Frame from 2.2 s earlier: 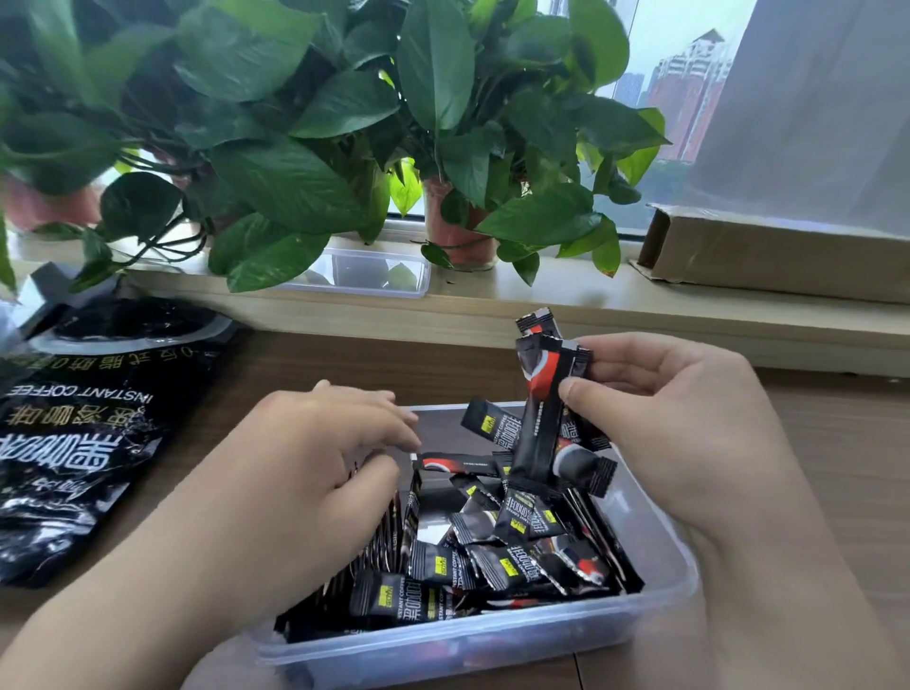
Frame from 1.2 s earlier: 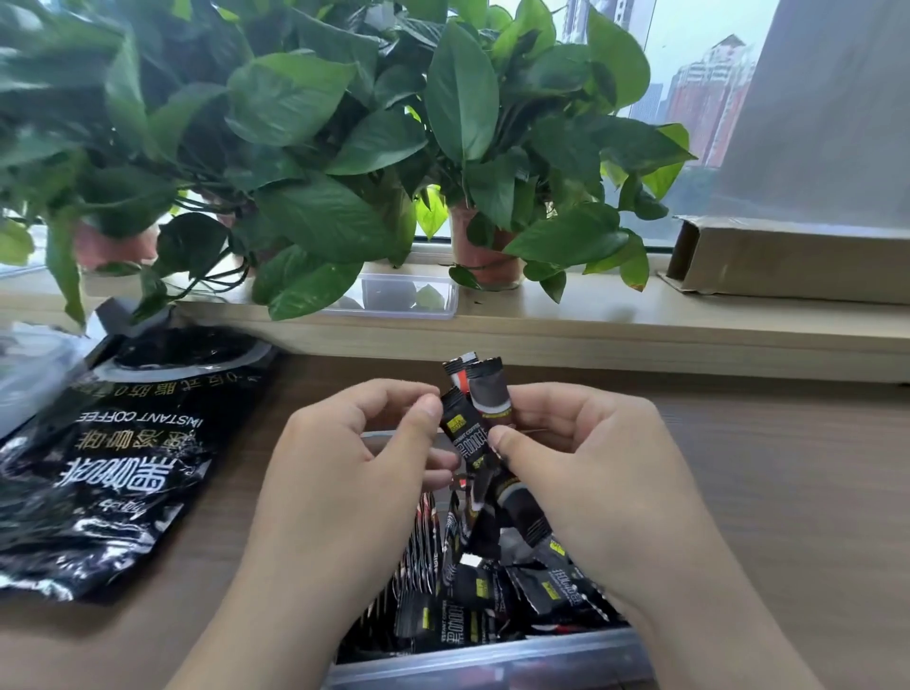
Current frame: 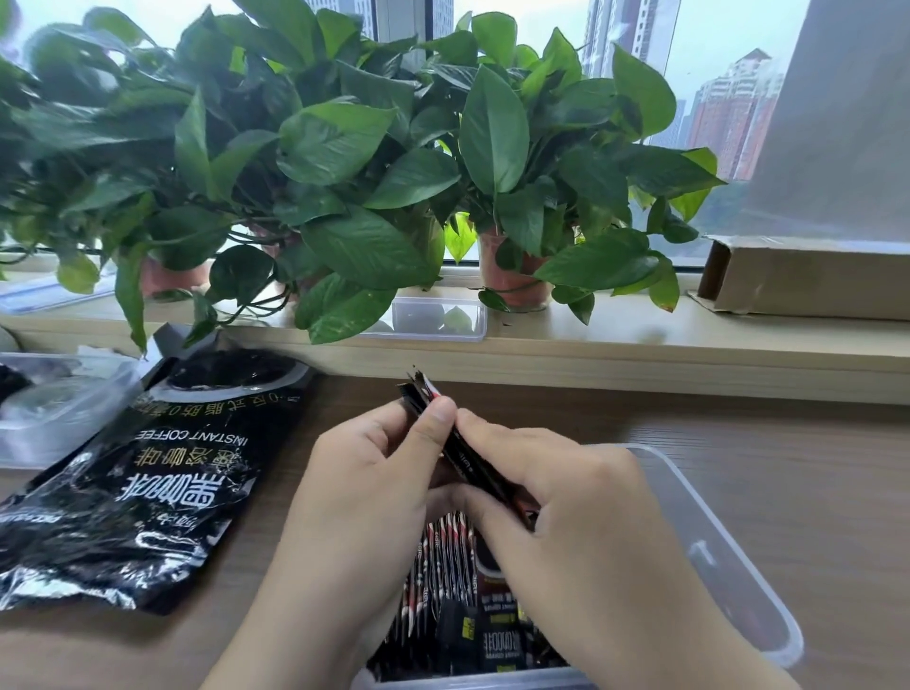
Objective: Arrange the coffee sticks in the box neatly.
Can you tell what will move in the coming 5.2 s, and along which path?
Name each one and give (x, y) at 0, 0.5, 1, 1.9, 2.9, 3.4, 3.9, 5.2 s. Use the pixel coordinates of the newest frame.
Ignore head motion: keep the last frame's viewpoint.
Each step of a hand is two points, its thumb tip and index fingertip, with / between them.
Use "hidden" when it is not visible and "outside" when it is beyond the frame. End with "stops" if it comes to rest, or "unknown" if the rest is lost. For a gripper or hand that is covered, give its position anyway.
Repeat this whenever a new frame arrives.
bunch of black coffee sticks: (466, 452) (455, 437) (408, 420) (499, 467) (406, 435) (428, 460) (445, 430) (394, 410)
left hand: (449, 406)/(486, 428) (465, 411)/(421, 335) (409, 383)/(363, 318) (527, 467)/(499, 350) (390, 354)/(388, 336) (381, 377)/(391, 380) (454, 380)/(477, 396) (431, 408)/(441, 424)
right hand: (455, 498)/(444, 410) (462, 488)/(455, 415) (508, 452)/(533, 488) (512, 411)/(509, 438) (431, 451)/(433, 376) unknown

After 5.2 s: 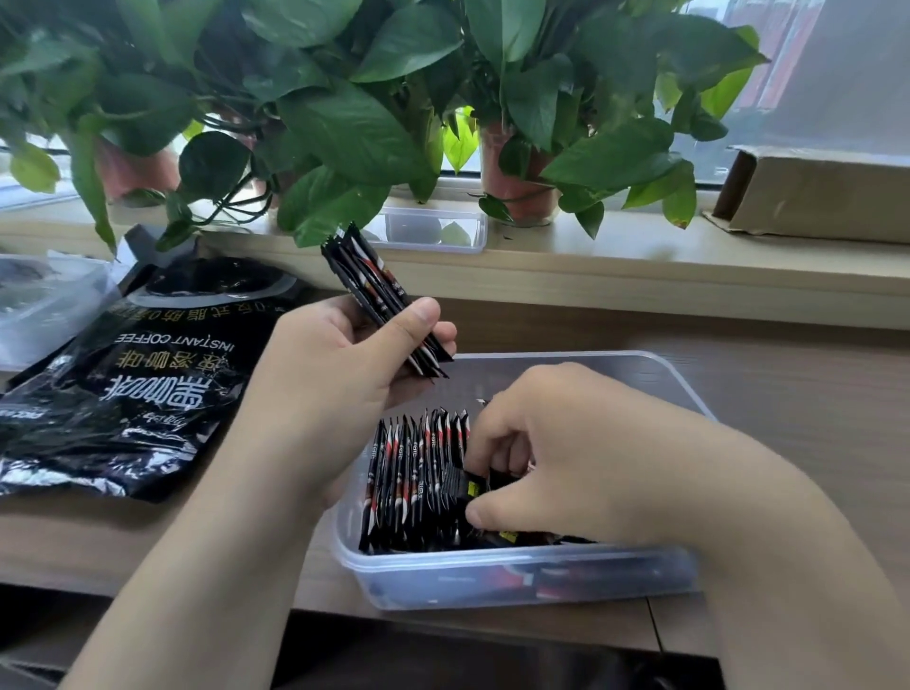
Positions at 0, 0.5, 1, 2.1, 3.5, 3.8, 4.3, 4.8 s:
bunch of black coffee sticks: (385, 302) (394, 299) (446, 324) (473, 348) (389, 310) (378, 308) (396, 323) (444, 333)
black and red coffee stick: hidden hidden hidden hidden hidden (502, 252) (559, 329) (559, 329)
few black and red coffee sticks: (491, 491) (653, 427) (619, 367) (508, 378) hidden hidden hidden hidden
left hand: (426, 300)/(436, 319) (438, 309)/(444, 320) (505, 345)/(490, 341) (509, 368)/(522, 349) (426, 313)/(429, 326) (414, 307)/(429, 329) (437, 331)/(454, 359) (494, 333)/(522, 357)
right hand: (460, 508)/(468, 479) (636, 415)/(616, 355) (624, 318)/(647, 316) (504, 318)/(506, 300) (453, 445)/(467, 435) (491, 398)/(490, 409) (534, 393)/(550, 382) (468, 396)/(443, 354)

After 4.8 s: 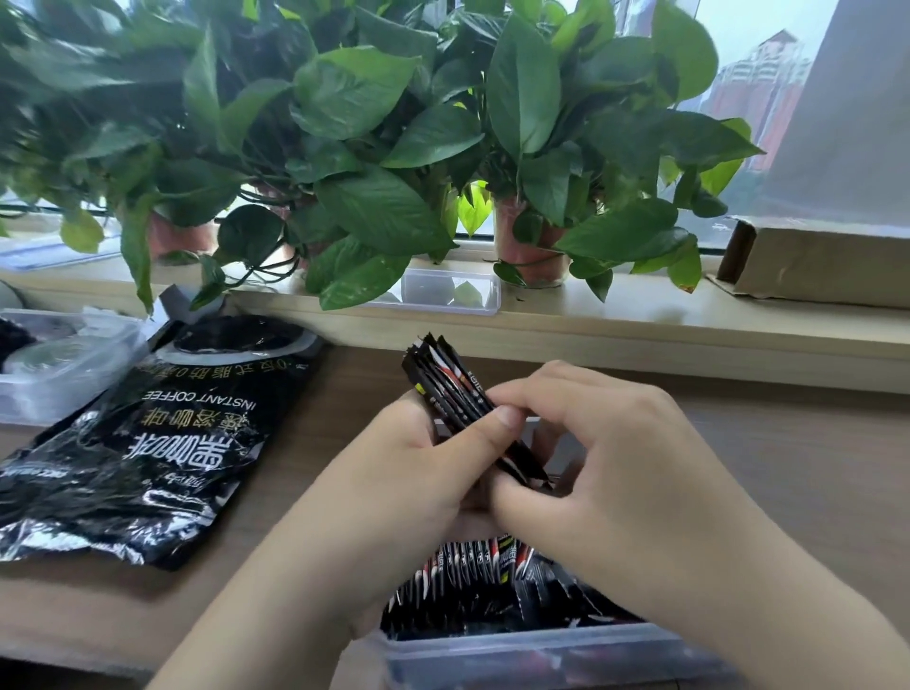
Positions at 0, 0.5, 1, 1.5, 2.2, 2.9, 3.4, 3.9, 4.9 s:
bunch of black coffee sticks: (473, 413) (506, 421) (592, 442) (591, 451) (513, 537) (499, 566) (509, 580) stops
left hand: (520, 410)/(547, 433) (493, 360)/(490, 372) (492, 498)/(539, 535) (455, 563)/(500, 556) (463, 534)/(470, 553) (466, 537)/(522, 521) (483, 575)/(543, 540) (469, 572)/(537, 552) (471, 570)/(541, 557)
right hand: (496, 474)/(471, 430) (511, 457)/(504, 436) (574, 442)/(583, 450) (572, 456)/(590, 463) (492, 532)/(525, 538) (504, 539)/(526, 555) (552, 532)/(523, 506) (608, 553)/(569, 549) (649, 521)/(577, 525)

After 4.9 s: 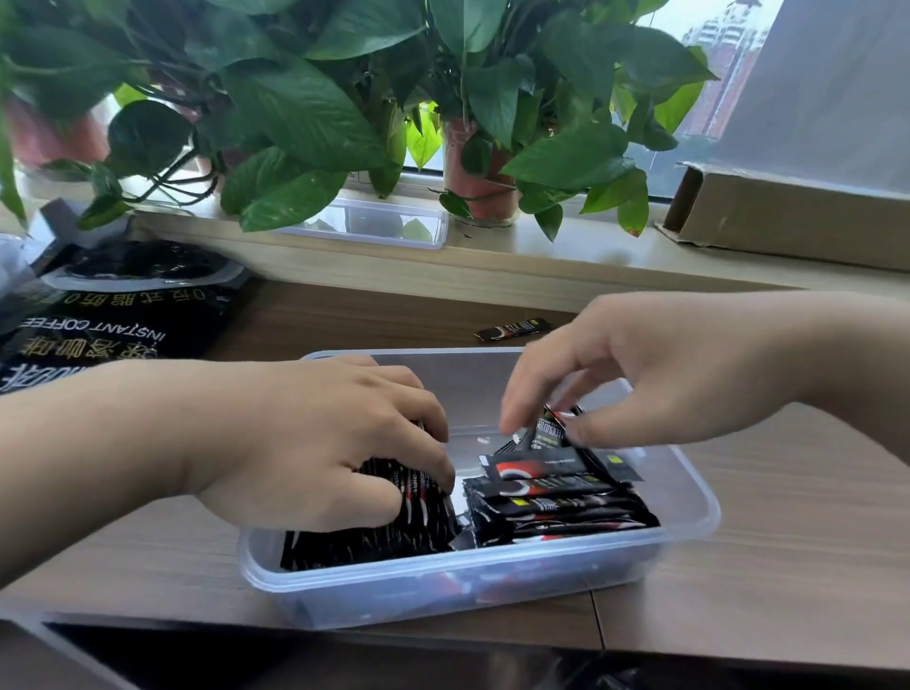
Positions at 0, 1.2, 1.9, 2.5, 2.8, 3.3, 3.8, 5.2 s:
bunch of black coffee sticks: (557, 484) (592, 369) (462, 363) (360, 323) (358, 336) (322, 345) (387, 346) (373, 352)
left hand: (389, 490)/(467, 480) (413, 463)/(502, 429) (480, 328)/(502, 331) (359, 281)/(431, 307) (343, 265)/(393, 287) (306, 276)/(350, 298) (404, 275)/(445, 311) (366, 270)/(347, 247)
right hand: (572, 437)/(500, 443) (560, 381)/(539, 364) (445, 353)/(441, 380) (359, 330)/(369, 273) (321, 366)/(347, 246) (321, 381)/(342, 293) (350, 402)/(405, 436) (344, 429)/(362, 305)

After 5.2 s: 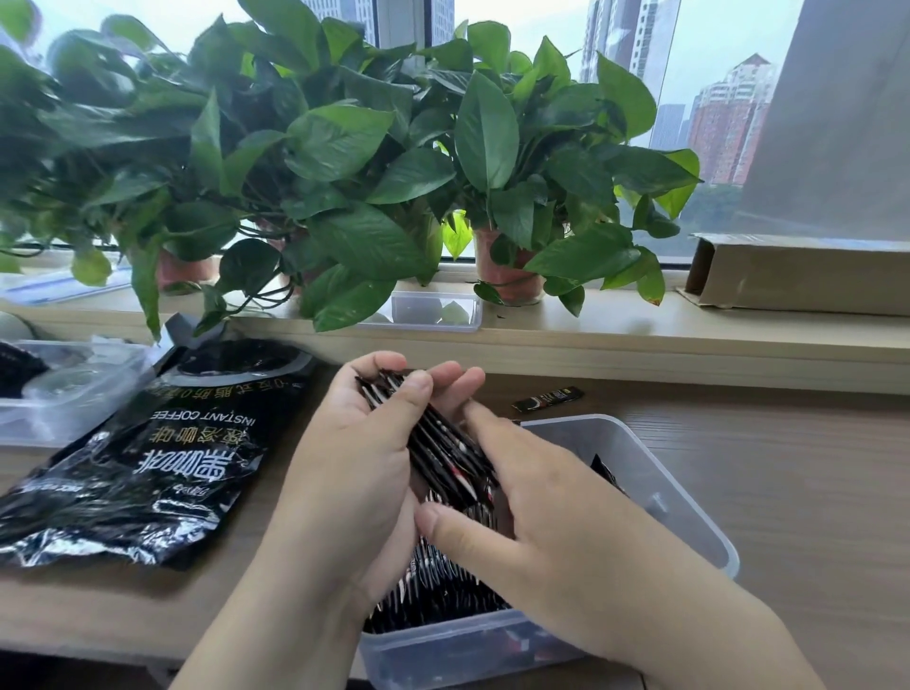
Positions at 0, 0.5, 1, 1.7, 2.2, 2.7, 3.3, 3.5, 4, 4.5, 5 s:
bunch of black coffee sticks: (434, 441) (422, 430) (445, 403) (414, 422) (435, 434) (449, 445) (410, 414) (403, 423) (410, 425) (470, 438) (592, 427)
black and red coffee stick: hidden hidden hidden (515, 485) (515, 478) (478, 428) hidden hidden hidden hidden hidden
left hand: (423, 374)/(410, 360) (389, 362)/(384, 352) (445, 373)/(465, 376) (431, 393)/(433, 390) (454, 413)/(457, 412) (474, 427)/(478, 418) (432, 383)/(437, 387) (420, 366)/(378, 323) (422, 368)/(413, 379) (472, 371)/(476, 386) (495, 505)/(534, 529)
right hand: (416, 501)/(422, 403) (423, 452)/(426, 415) (467, 432)/(465, 383) (569, 388)/(544, 377) (492, 465)/(545, 494) (466, 422)/(488, 437) (441, 465)/(433, 403) (444, 463)/(424, 396) (433, 465)/(426, 395) (481, 474)/(490, 465) (577, 442)/(582, 451)

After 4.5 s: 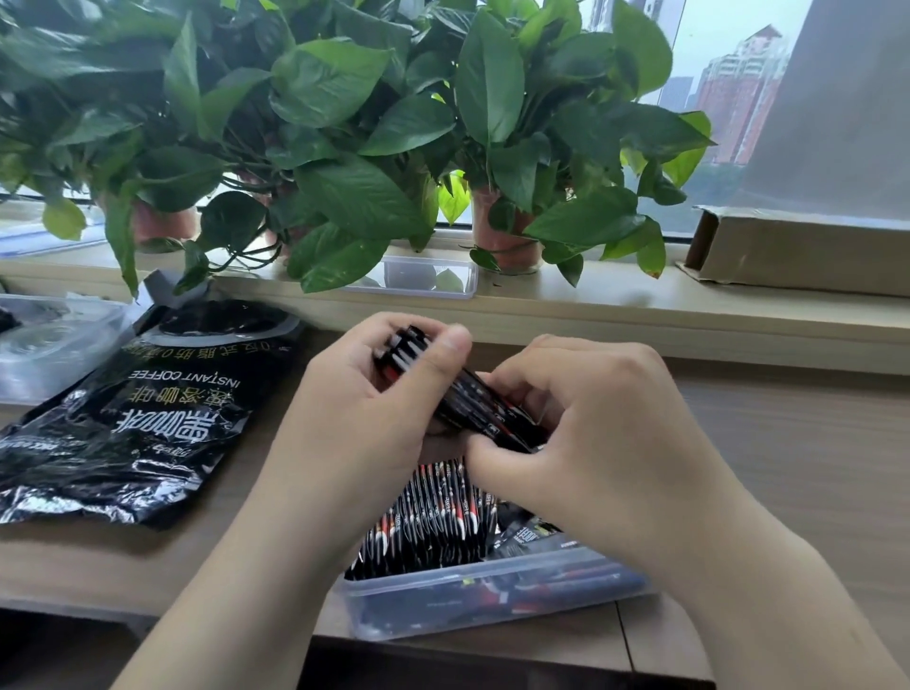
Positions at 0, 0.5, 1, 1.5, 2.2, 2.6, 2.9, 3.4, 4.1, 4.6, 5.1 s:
bunch of black coffee sticks: (462, 394) (591, 391) (580, 434) (509, 439) (482, 491) (487, 501) (487, 528) stops
small bunch of black coffee sticks: hidden hidden hidden hidden hidden hidden hidden hidden (565, 531) (555, 530) (521, 500)
left hand: (466, 328)/(470, 344) (485, 469)/(524, 494) (457, 514)/(491, 517) (458, 493)/(477, 513) (456, 470)/(478, 486) (458, 483)/(493, 483) (450, 510)/(531, 479) (460, 508)/(534, 508) (459, 510)/(527, 512) (462, 510)/(524, 512) (430, 493)/(526, 494)
right hand: (472, 437)/(481, 428) (571, 408)/(576, 418) (562, 440)/(578, 456) (491, 442)/(506, 466) (458, 496)/(524, 497) (474, 496)/(512, 505) (551, 449)/(521, 465) (553, 495)/(522, 500) (573, 505)/(549, 503) (578, 556)/(540, 523) (541, 514)/(522, 479)

